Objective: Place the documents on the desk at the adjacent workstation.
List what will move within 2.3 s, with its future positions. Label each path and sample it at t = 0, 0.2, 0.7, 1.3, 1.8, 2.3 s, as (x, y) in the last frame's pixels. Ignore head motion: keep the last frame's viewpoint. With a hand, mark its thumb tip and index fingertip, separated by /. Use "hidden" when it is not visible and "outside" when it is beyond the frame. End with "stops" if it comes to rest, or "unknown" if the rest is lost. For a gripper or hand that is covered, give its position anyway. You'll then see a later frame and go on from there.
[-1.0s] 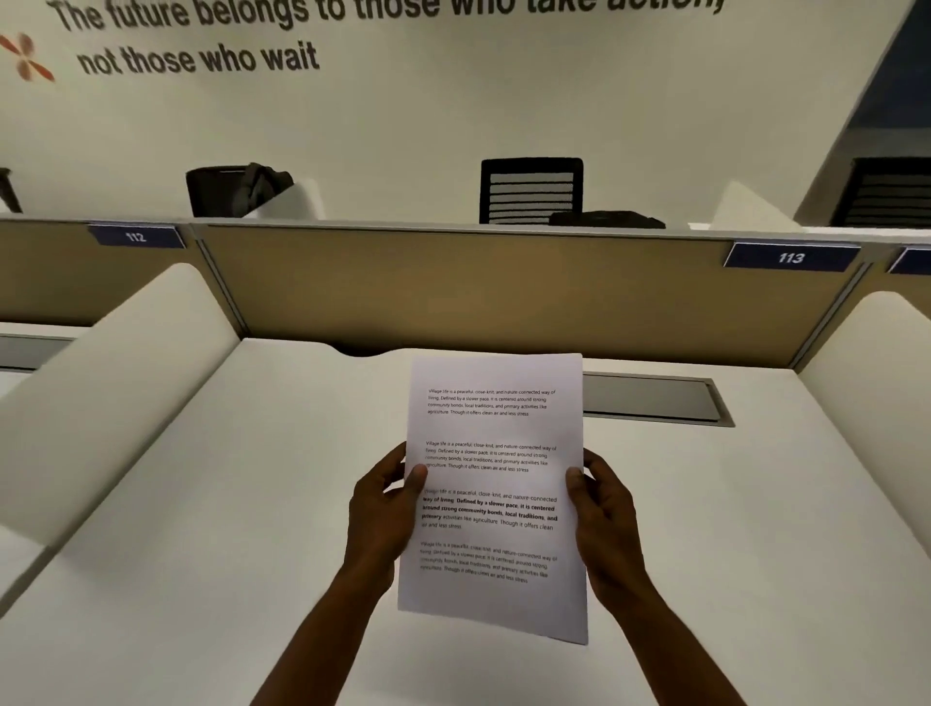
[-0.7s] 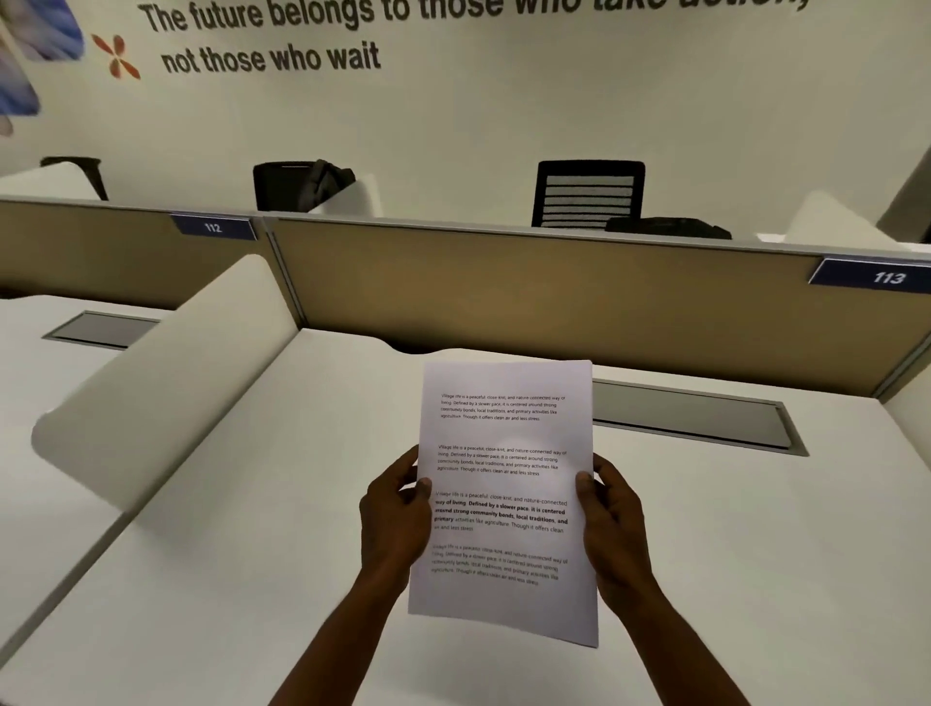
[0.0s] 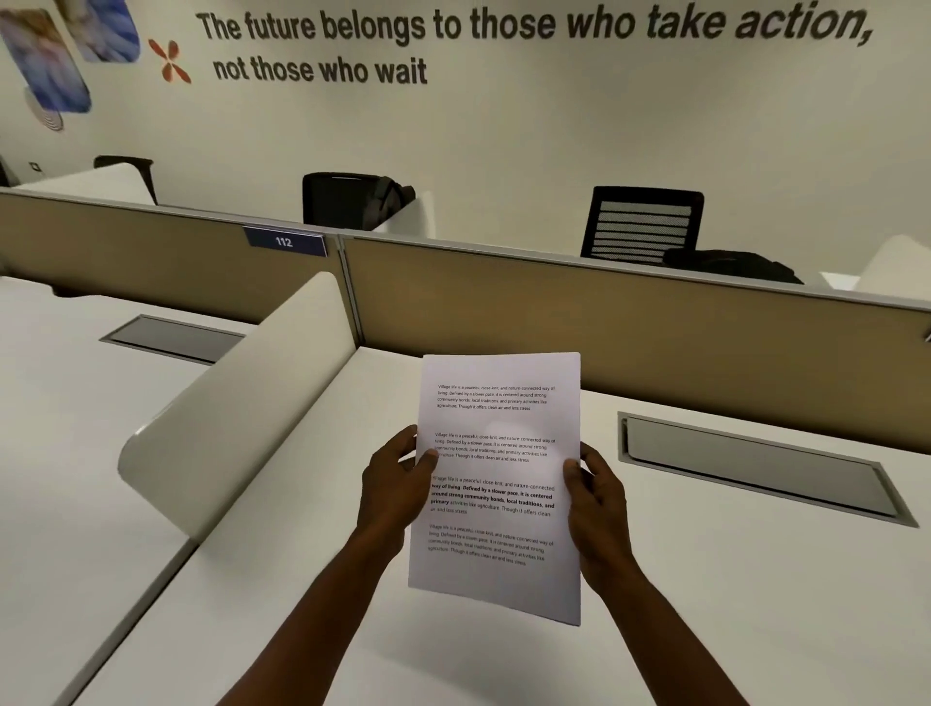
stack of printed white documents: (498, 479) (451, 438) (379, 378) (366, 390) (368, 401) (371, 400)
left hand: (430, 448)/(433, 427) (375, 384)/(400, 401) (322, 319)/(338, 344) (337, 339)/(344, 366) (336, 347)/(337, 367) (346, 357)/(332, 366)
right hand: (569, 459)/(559, 444) (519, 422)/(507, 411) (432, 367)/(430, 358) (400, 378)/(405, 376) (400, 399)/(408, 399) (397, 407)/(404, 403)

